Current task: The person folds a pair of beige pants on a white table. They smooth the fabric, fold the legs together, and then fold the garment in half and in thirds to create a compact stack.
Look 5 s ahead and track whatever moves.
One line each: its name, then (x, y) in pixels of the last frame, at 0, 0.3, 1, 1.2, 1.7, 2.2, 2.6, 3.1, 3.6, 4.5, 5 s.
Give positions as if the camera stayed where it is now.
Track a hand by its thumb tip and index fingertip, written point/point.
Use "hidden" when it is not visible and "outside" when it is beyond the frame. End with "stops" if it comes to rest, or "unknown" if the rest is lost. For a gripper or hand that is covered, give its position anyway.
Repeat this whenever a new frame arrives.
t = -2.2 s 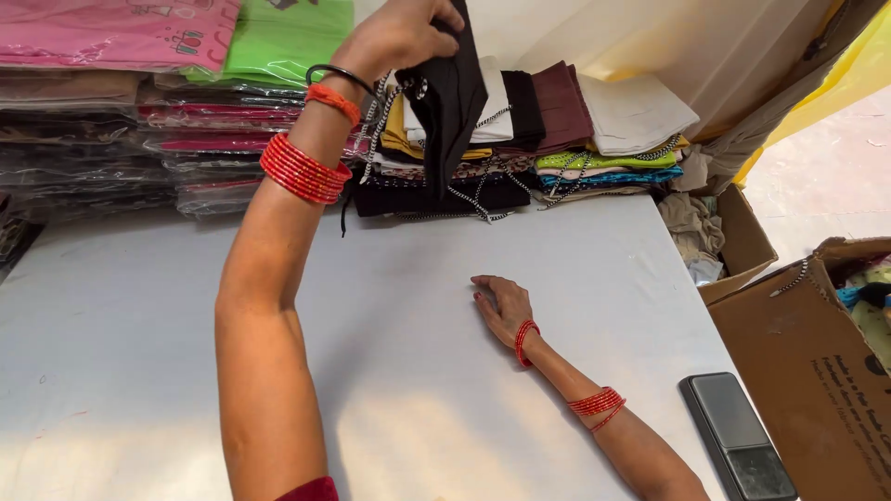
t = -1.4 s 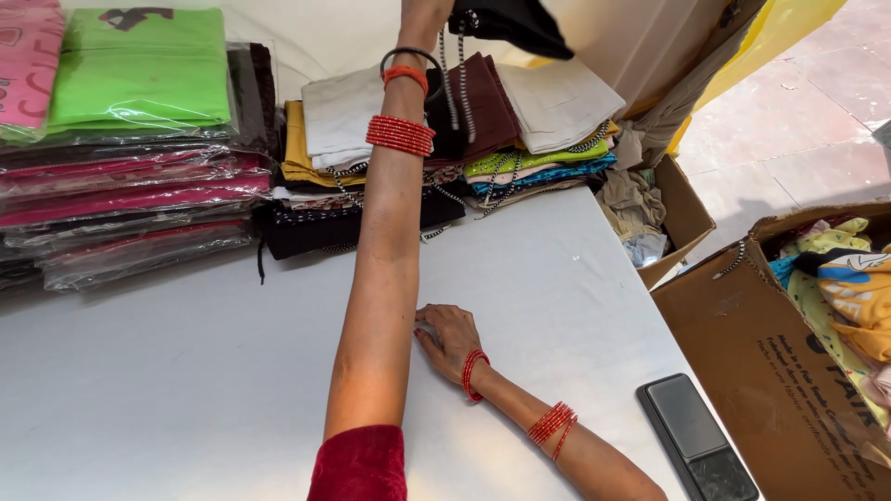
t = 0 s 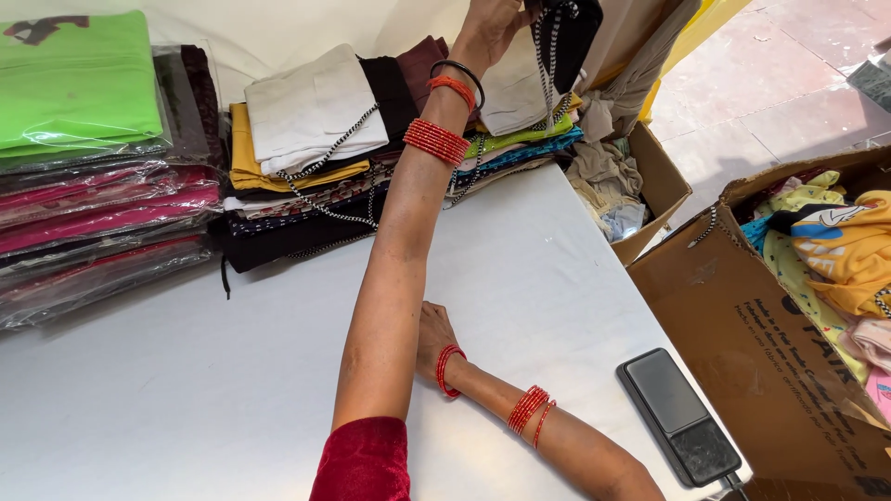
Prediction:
folded black garment with drawstring: (568, 36) (546, 45) (506, 61) (481, 70) (476, 74) (496, 71) (422, 230) (403, 264) (373, 195) (455, 208) (505, 52)
right hand: (395, 345)/(392, 329) (398, 339)/(393, 327) (392, 349)/(395, 322) (404, 338)/(396, 331) (402, 337)/(391, 323) (404, 334)/(398, 324) (403, 345)/(404, 332) (411, 240)/(415, 196) (402, 172)/(405, 149) (516, 205)/(512, 157) (558, 45)/(576, 6)

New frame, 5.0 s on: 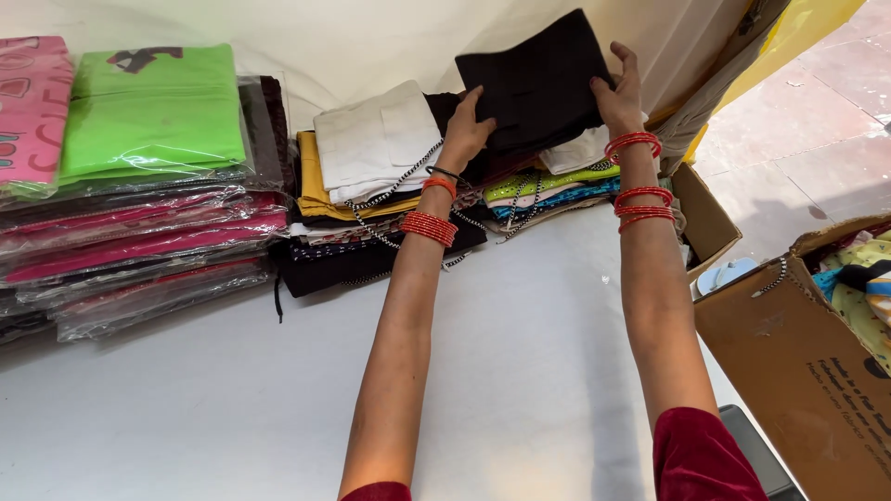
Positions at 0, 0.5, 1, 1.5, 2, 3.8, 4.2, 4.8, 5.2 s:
folded black garment with drawstring: (536, 90) (515, 108) (511, 108) (516, 117) stops
beige pants: hidden hidden hidden hidden hidden hidden outside (499, 374) (492, 369)
left hand: (494, 123)/(481, 88) (490, 150)/(482, 124) (488, 339)/(485, 297) (503, 436)/(509, 390) (499, 432)/(505, 395) (503, 404)/(507, 374) (508, 406)/(513, 375) (423, 354)/(433, 326) (345, 328)/(366, 306)
right hand: (590, 86)/(608, 50) (567, 109)/(572, 94) (500, 150)/(505, 116) (456, 138)/(456, 111) (457, 138)/(463, 114) unknown

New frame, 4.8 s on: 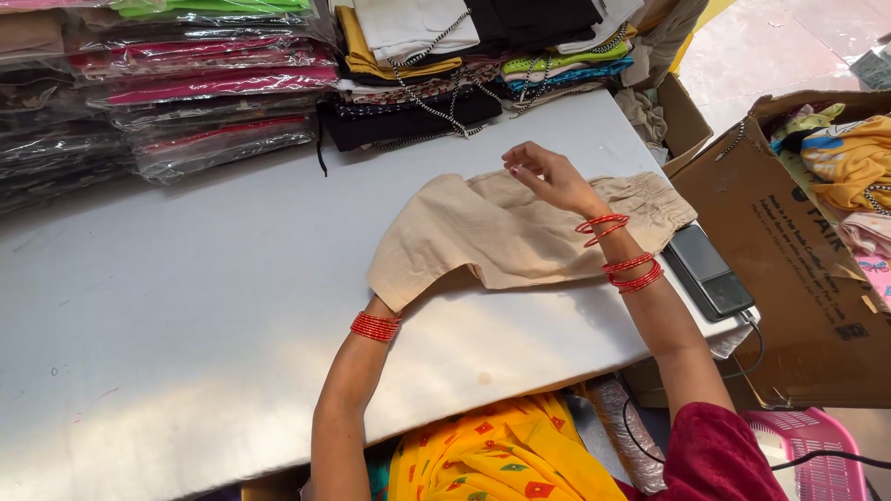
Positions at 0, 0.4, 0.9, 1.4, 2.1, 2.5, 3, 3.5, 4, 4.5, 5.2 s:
beige pants: (515, 234) (511, 224) (490, 222) (447, 241) (426, 240) (440, 248) (682, 147) (400, 202) (401, 247) (396, 247) (424, 284)
left hand: (453, 210)/(459, 193) (384, 188)/(400, 177) (295, 172)/(300, 165) (497, 325)/(511, 279) (432, 197)/(440, 197) (384, 226)/(383, 212) (633, 228)/(665, 174) (310, 326)/(282, 326) (280, 305)/(251, 294) (292, 318)/(243, 291) (282, 236)/(251, 201)
right hand: (513, 172)/(506, 160) (547, 289)/(536, 251) (522, 215)/(523, 209) (494, 200)/(487, 188) (531, 198)/(532, 178) (514, 210)/(507, 187) outside (429, 70)/(416, 56) (489, 233)/(475, 202) (590, 168)/(558, 161) (536, 203)/(536, 157)

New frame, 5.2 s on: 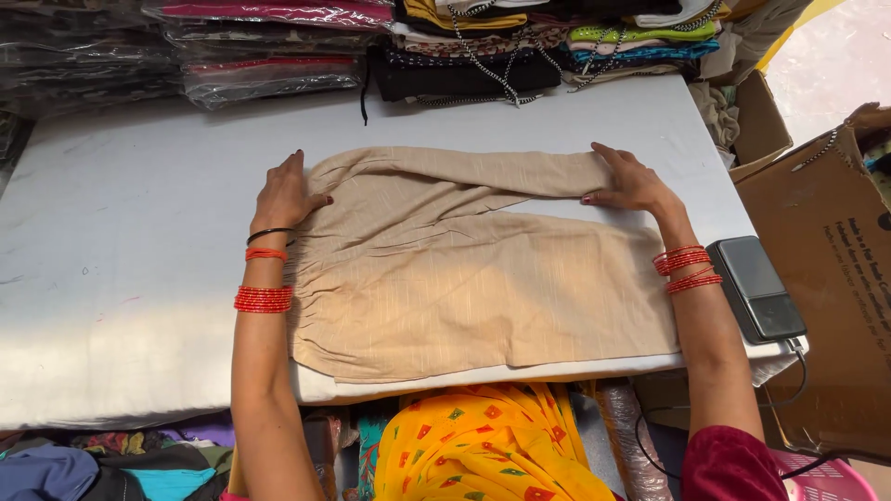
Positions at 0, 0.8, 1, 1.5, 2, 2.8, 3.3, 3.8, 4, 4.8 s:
beige pants: (459, 264) (430, 246) (429, 242) (429, 238) (438, 240) (434, 241) (439, 226) (439, 231) (443, 230) (429, 226)
left hand: (325, 194)/(300, 154) (280, 207)/(246, 186) (295, 248)/(259, 220) (273, 284)/(262, 237) (445, 175)/(420, 160) (417, 157)/(410, 153) (417, 140)/(407, 142) (426, 148)/(414, 148) (425, 149)/(415, 149) (362, 352)/(359, 322)
right hand: (588, 198)/(596, 150) (545, 172)/(544, 144) (568, 208)/(576, 181) (602, 251)/(620, 226) (618, 191)/(609, 218) (584, 246)/(599, 226) (615, 174)/(617, 170) (496, 253)/(497, 206) (574, 200)/(588, 166) (631, 314)/(626, 280)

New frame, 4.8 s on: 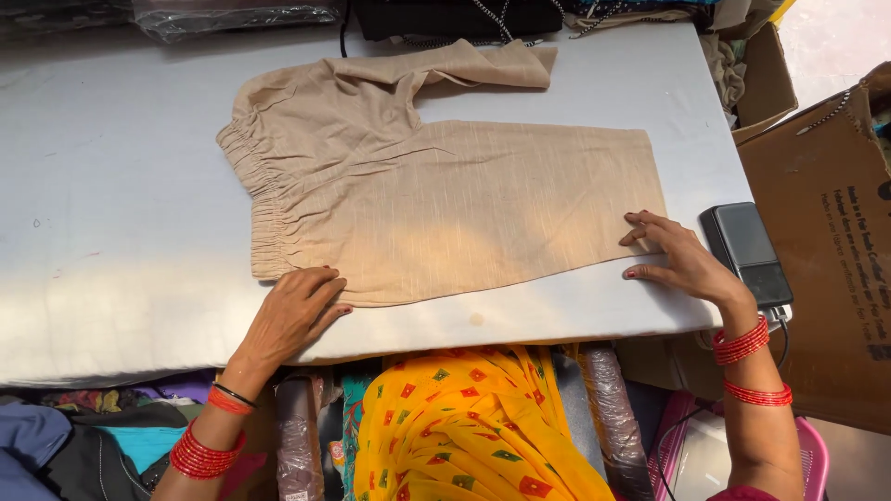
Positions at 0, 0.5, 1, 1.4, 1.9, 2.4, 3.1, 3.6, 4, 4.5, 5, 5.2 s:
left hand: (347, 315)/(343, 283) (295, 302)/(310, 281) (379, 219)/(375, 210) (432, 211)/(418, 163) (403, 134)/(395, 115) (410, 108)/(392, 92) (415, 101)/(417, 95) (417, 90)/(421, 90) (402, 134)/(399, 114) (282, 166)/(229, 159) (230, 156)/(218, 143) (234, 153)/(225, 146)
right hand: (623, 279)/(620, 244) (654, 262)/(641, 252) (542, 227)/(534, 182) (490, 180)/(497, 137) (555, 149)/(570, 110) (426, 228)/(414, 178) (384, 242)/(361, 201) (381, 274)/(345, 254) (381, 273)/(353, 237) (376, 275)/(359, 244) stops

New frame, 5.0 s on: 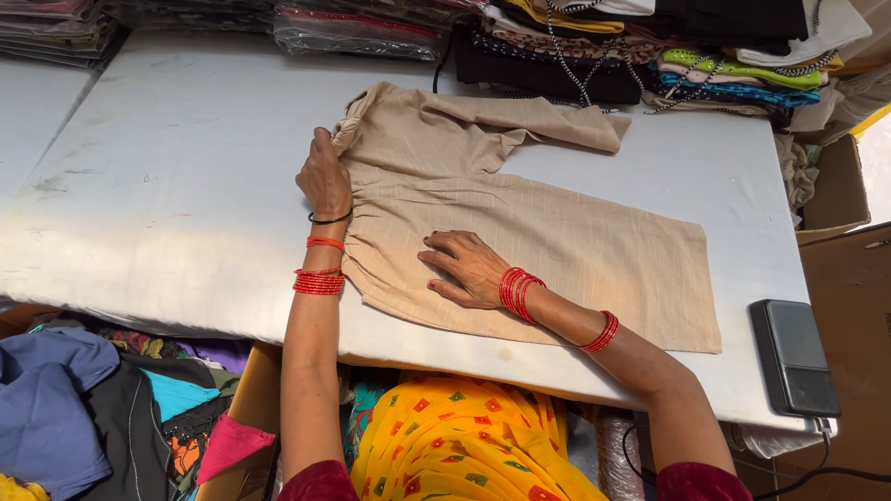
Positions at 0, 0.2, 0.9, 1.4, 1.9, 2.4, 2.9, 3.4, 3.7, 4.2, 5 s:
left hand: (327, 152)/(322, 140) (330, 151)/(326, 143) (464, 246)/(457, 207) (472, 260)/(465, 219) (470, 319)/(462, 255) (395, 316)/(394, 298) (416, 297)/(404, 293) (497, 234)/(503, 199) (495, 243)/(496, 203) (530, 273)/(542, 232) (526, 225)/(528, 189)
right hand: (433, 286)/(422, 254) (432, 285)/(421, 254) (511, 176)/(523, 164) (488, 170)/(501, 164) (491, 161)/(500, 151) (449, 267)/(451, 218) (439, 306)/(423, 269) (542, 213)/(550, 178) (608, 193)/(628, 166) (601, 197)/(617, 198) (533, 245)/(543, 203)

